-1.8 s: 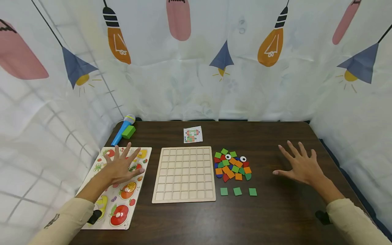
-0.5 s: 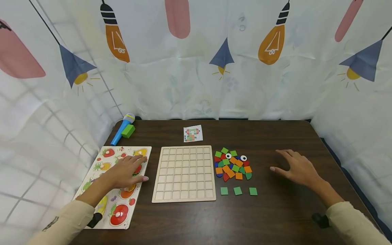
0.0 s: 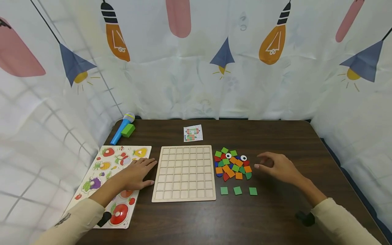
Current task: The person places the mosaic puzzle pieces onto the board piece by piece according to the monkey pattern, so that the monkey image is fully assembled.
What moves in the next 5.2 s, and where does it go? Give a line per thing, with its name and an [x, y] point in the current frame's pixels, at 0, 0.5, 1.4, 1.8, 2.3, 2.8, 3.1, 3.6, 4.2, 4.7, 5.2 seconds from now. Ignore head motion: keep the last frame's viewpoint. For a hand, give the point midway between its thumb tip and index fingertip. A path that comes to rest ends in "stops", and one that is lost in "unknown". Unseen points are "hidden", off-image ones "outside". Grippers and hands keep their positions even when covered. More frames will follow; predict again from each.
blue semicircle tile: [217, 165] [217, 165] hidden hidden [217, 163] [217, 162] [217, 161] [217, 162] [217, 160] [219, 157] [216, 157]
right hand: [253, 163] [229, 164] [210, 165] [210, 165] [210, 165] [210, 164] [210, 164] [210, 164] [211, 163] [211, 160] [208, 160]

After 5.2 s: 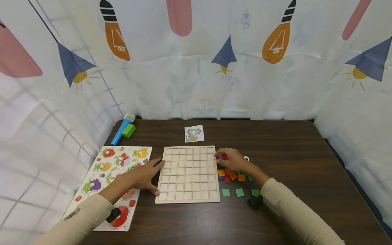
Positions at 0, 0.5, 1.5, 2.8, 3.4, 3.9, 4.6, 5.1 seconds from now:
blue semicircle tile: [218, 158] [212, 161] [210, 163] stops
right hand: [210, 161] [206, 163] [206, 165] [218, 163] [227, 179] [227, 182] [226, 178] [222, 174]

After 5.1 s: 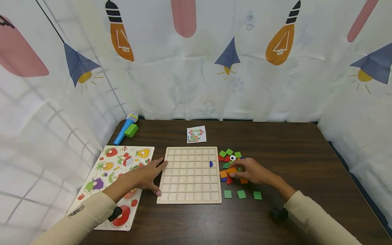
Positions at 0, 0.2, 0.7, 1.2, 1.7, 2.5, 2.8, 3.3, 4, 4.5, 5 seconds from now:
orange square tile: [232, 171] [229, 169] [224, 163] [217, 162] [209, 161] [205, 163] stops
right hand: [225, 175] [222, 172] [218, 165] [211, 164] [203, 164] [199, 165] [199, 166] [200, 166] [199, 165] [208, 160] [221, 177]

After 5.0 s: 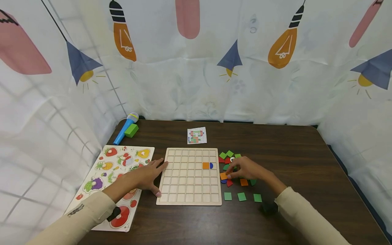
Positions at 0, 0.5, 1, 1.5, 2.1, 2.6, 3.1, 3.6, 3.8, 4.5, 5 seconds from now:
red quarter-circle tile: [230, 183] [230, 183] [229, 183] [230, 184] [231, 182] [228, 167] [225, 161] [218, 155] [214, 155] [207, 157] [206, 158]
right hand: [222, 178] [225, 185] [224, 186] [224, 188] [224, 186] [219, 172] [214, 165] [209, 159] [206, 158] [200, 159] [201, 160]

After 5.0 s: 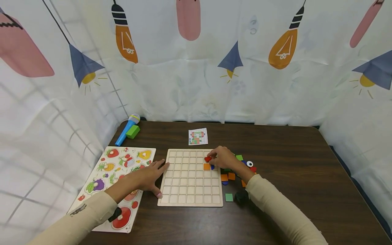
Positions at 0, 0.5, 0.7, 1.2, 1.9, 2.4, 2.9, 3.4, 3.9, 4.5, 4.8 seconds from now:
right hand: [202, 161] [201, 162] [201, 162] [201, 162] [221, 164] [234, 166] [247, 171] [248, 172] [249, 172] [253, 170] [255, 173]

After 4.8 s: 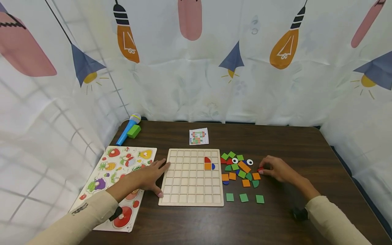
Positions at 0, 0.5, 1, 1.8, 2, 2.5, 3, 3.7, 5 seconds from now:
red quarter-circle tile: [261, 170] [259, 168] [246, 166] [216, 168] [213, 171] [208, 173] stops
right hand: [256, 172] [252, 170] [239, 167] [211, 169] [208, 171] [204, 173] [202, 175] [203, 176] [232, 183]

